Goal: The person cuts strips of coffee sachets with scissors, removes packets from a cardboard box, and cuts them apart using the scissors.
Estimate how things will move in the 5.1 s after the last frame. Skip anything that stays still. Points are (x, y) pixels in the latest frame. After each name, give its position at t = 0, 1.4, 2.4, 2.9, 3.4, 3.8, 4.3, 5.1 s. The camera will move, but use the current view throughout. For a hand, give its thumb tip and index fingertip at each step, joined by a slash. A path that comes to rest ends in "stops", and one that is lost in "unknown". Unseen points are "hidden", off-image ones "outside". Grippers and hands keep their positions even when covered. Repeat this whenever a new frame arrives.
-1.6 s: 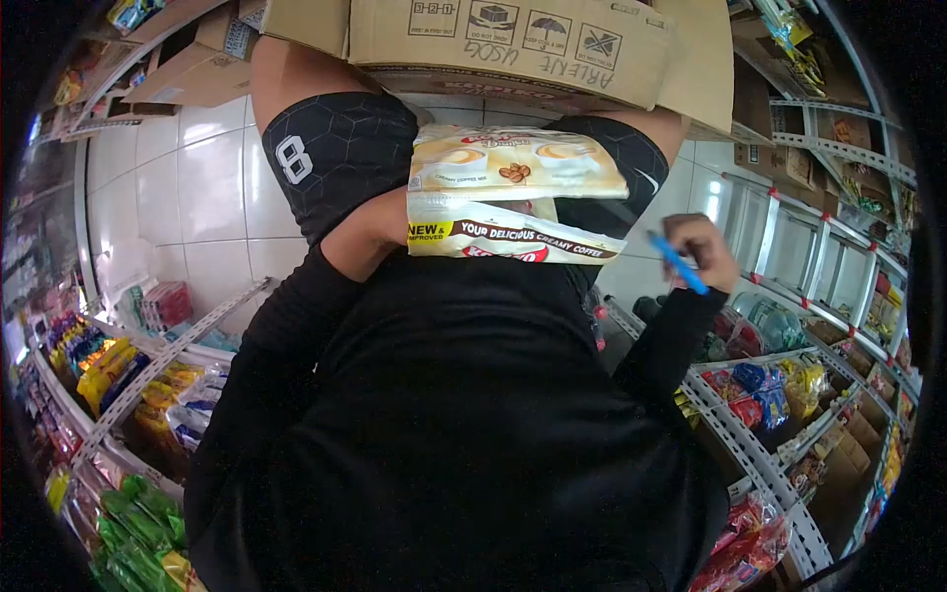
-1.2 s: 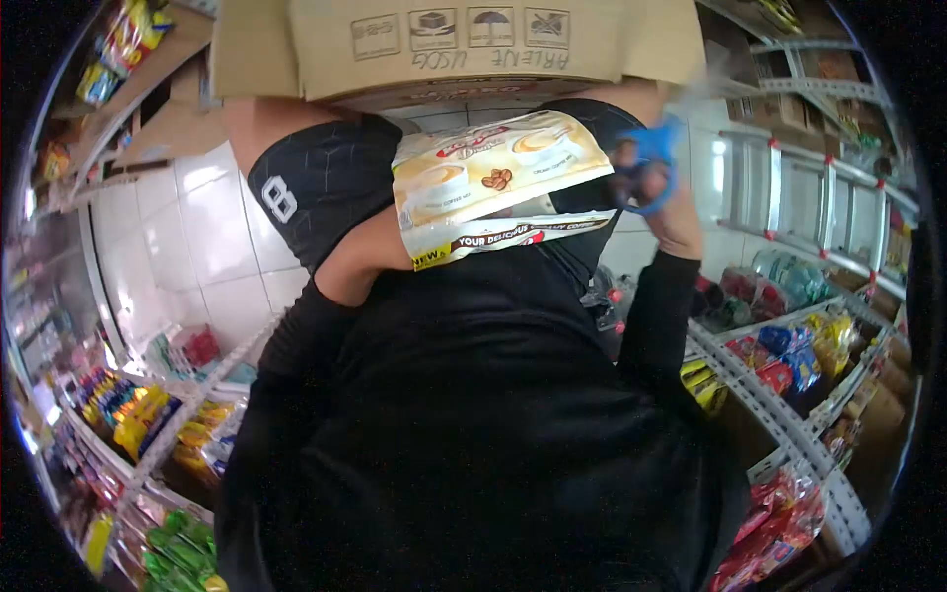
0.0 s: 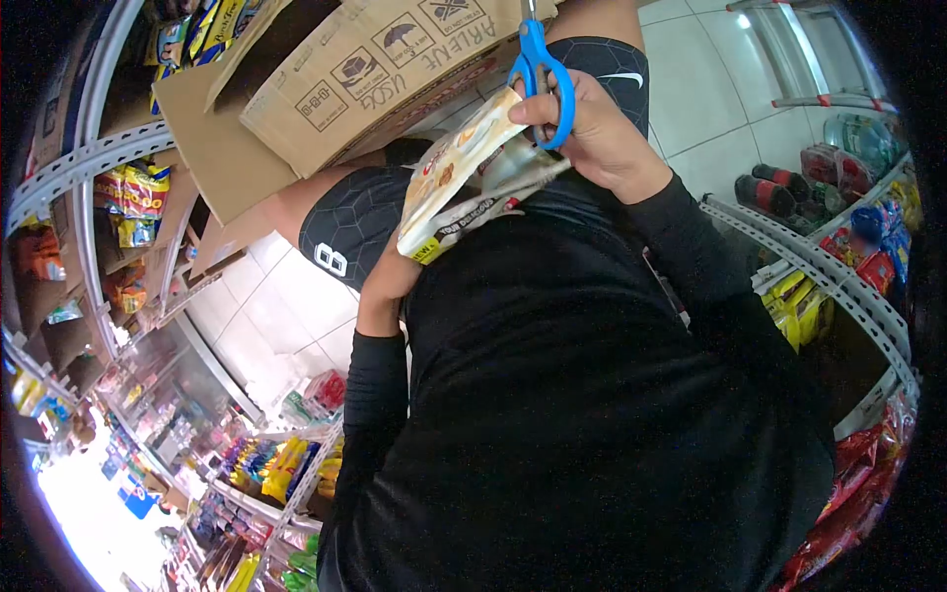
blue-handled scissors: (536, 56) (604, 194) (538, 211) (534, 206) (532, 198) (535, 202) (528, 195) (523, 195)
Kopiko coffee sachet strip: (466, 175) (503, 161) (490, 165) (490, 160) (492, 156) (492, 154) stops
left hand: (441, 229)/(436, 193) (469, 215)/(436, 144) (462, 238)/(460, 184) (470, 232)/(468, 184) (473, 218)/(470, 175) (484, 222)/(483, 181) (491, 212)/(489, 176) (500, 211)/(493, 173)
right hand: (516, 111)/(522, 102) (647, 233)/(666, 201) (569, 236)/(582, 226) (563, 233)/(578, 220) (563, 227)/(577, 214) (566, 229)/(579, 215) (563, 219)/(568, 215) (552, 222)/(564, 215)

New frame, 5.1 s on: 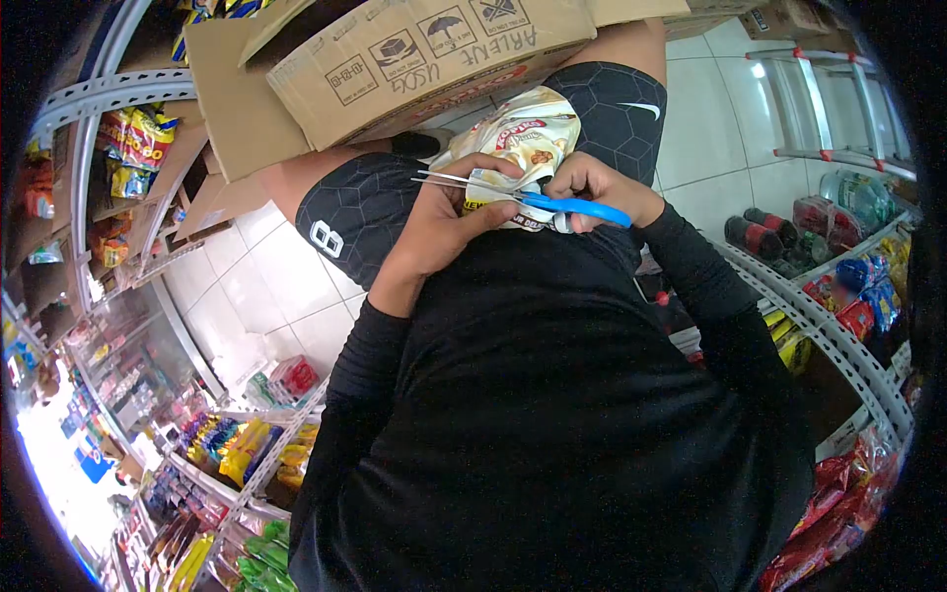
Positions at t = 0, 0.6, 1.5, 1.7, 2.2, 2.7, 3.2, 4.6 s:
blue-handled scissors: (539, 200) (540, 201) (535, 204) (532, 199) (531, 198) (525, 200) (604, 167) outside
Kopiko coffee sachet strip: (518, 149) (522, 152) (525, 150) (524, 148) (526, 147) (526, 145) (533, 145) (429, 249)
left hand: (518, 211)/(516, 173) (520, 211)/(517, 170) (513, 223)/(515, 177) (516, 216)/(516, 175) (526, 217)/(524, 178) (530, 224)/(531, 181) (504, 198)/(500, 161) (394, 339)/(365, 286)
right hand: (564, 229)/(574, 226) (566, 230)/(565, 228) (584, 242)/(575, 227) (582, 241)/(569, 226) (572, 243)/(569, 225) (555, 238)/(560, 225) (635, 208)/(623, 198) (675, 26)/outside

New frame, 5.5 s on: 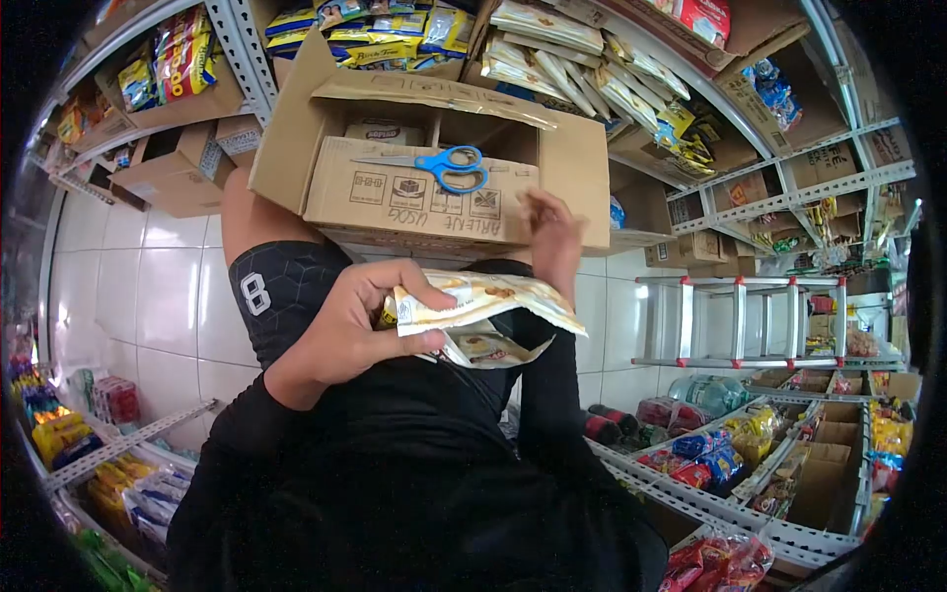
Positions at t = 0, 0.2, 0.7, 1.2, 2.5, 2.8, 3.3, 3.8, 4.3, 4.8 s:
Kopiko coffee sachet strip: (481, 312) (474, 302) (474, 345) (366, 313) (336, 128) (317, 98) (307, 63) (438, 337) (276, 328) (405, 252)
Kopiko coffee sachet strip: hidden hidden (510, 270) (562, 342) (526, 308) stops
left hand: (442, 340)/(445, 310) (444, 323)/(444, 288) (441, 364)/(459, 265) (229, 266)/(231, 134) unknown
right hand: (564, 220)/(531, 194) (544, 298)/(523, 258) (545, 268)/(536, 265) (663, 334)/(638, 336) (407, 299)/(434, 228) (392, 261)/(435, 203) (438, 366)/(417, 349) (585, 453)/(570, 467) (619, 405)/(623, 306) (515, 307)/(479, 261)

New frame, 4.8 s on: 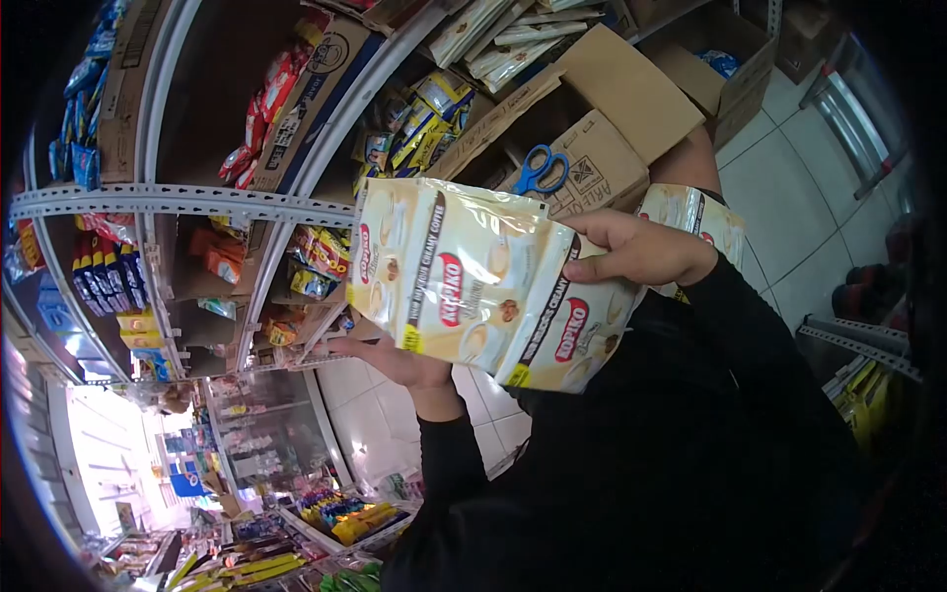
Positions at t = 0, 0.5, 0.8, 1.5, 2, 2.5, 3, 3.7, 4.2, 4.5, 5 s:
Kopiko coffee sachet strip: (481, 289) (472, 259) (530, 267) (592, 197) (673, 243) (735, 109) outside outside outside outside outside
left hand: (344, 334)/(385, 266) (423, 310)/(428, 261) (484, 281)/(466, 245) (513, 239)/(515, 218) (593, 262)/(596, 239) (532, 210)/(533, 206) (511, 204)/(508, 203) (518, 201)/(517, 202) (530, 194)/(527, 196) (535, 191)/(531, 191) (540, 195)/(536, 195)
right hand: (566, 276)/(535, 257) (573, 221)/(545, 211) (619, 219)/(565, 226) (644, 195)/(635, 147) (738, 234)/(721, 212) (769, 123)/(740, 115) outside outside outside outside (711, 24)/(705, 28)

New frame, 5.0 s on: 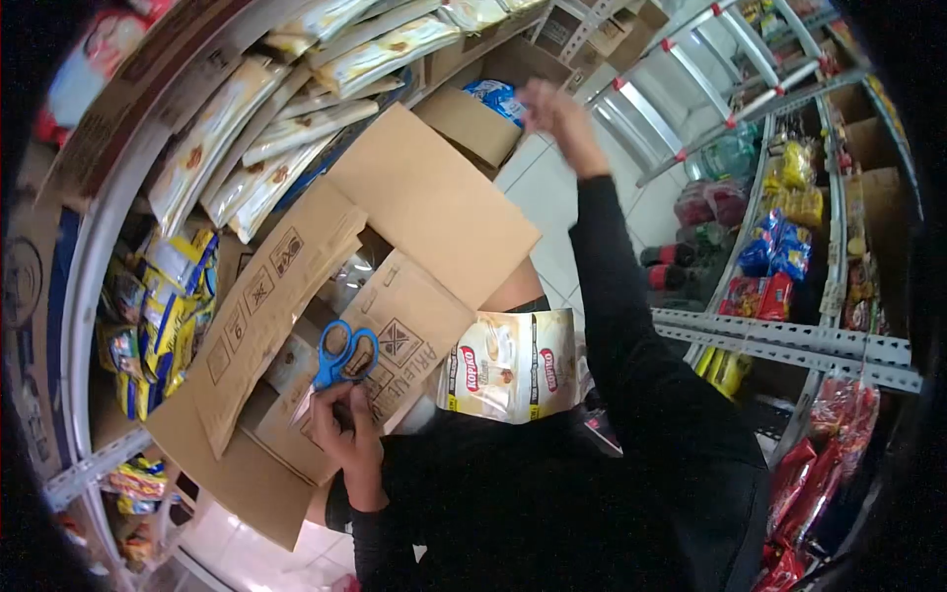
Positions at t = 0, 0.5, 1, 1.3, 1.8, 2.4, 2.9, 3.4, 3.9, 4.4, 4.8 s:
Kopiko coffee sachet strip: outside (475, 1) stops
Kopiko coffee sachet strip: (511, 364) (511, 364) (511, 364) (505, 367) (509, 378) (588, 416) (618, 399) (547, 252) (528, 247) (518, 253) (514, 252)
left hand: (355, 391)/(350, 390) (362, 370)/(334, 337) (417, 392)/(401, 376) (449, 418)/(450, 386) (437, 416)/(442, 377) (473, 538)/(468, 447) (538, 501)/(491, 434) (502, 408)/(480, 360) (488, 405)/(473, 364) (466, 415)/(459, 366) (450, 403)/(465, 360)
right hand: (546, 93)/(530, 94) (521, 298)/(513, 296) (559, 250)/(549, 247) (512, 338)/(520, 312) (544, 391)/(532, 378) (602, 329)/(571, 357) (660, 387)/(604, 378) (589, 274)/(604, 250) (540, 249)/(557, 226) (549, 254)/(565, 237) (531, 265)/(554, 242)

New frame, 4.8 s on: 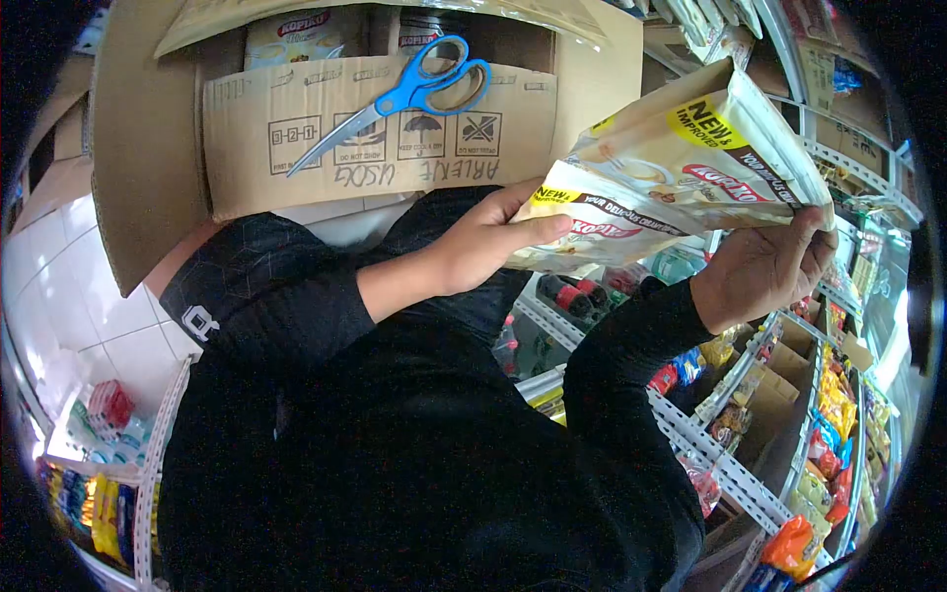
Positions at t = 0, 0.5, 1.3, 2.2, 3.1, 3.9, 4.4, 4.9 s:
Kopiko coffee sachet strip: (678, 178) (671, 180) (702, 317) (686, 264) (598, 188) (556, 182) (543, 103) (700, 293)
left hand: (571, 224)/(586, 203) (568, 255)/(573, 198) (544, 215)/(574, 271) (540, 229)/(551, 230) (552, 211)/(574, 161) (470, 99)/(487, 108) (383, 70)/(490, 65) (554, 403)/(633, 324)
right hand: (819, 212)/(816, 213) (818, 220)/(817, 216) (826, 286)/(830, 240) (826, 311)/(823, 251) (725, 240)/(698, 202) (618, 243)/(625, 166) (554, 333)/(474, 273) (617, 228)/(566, 179)

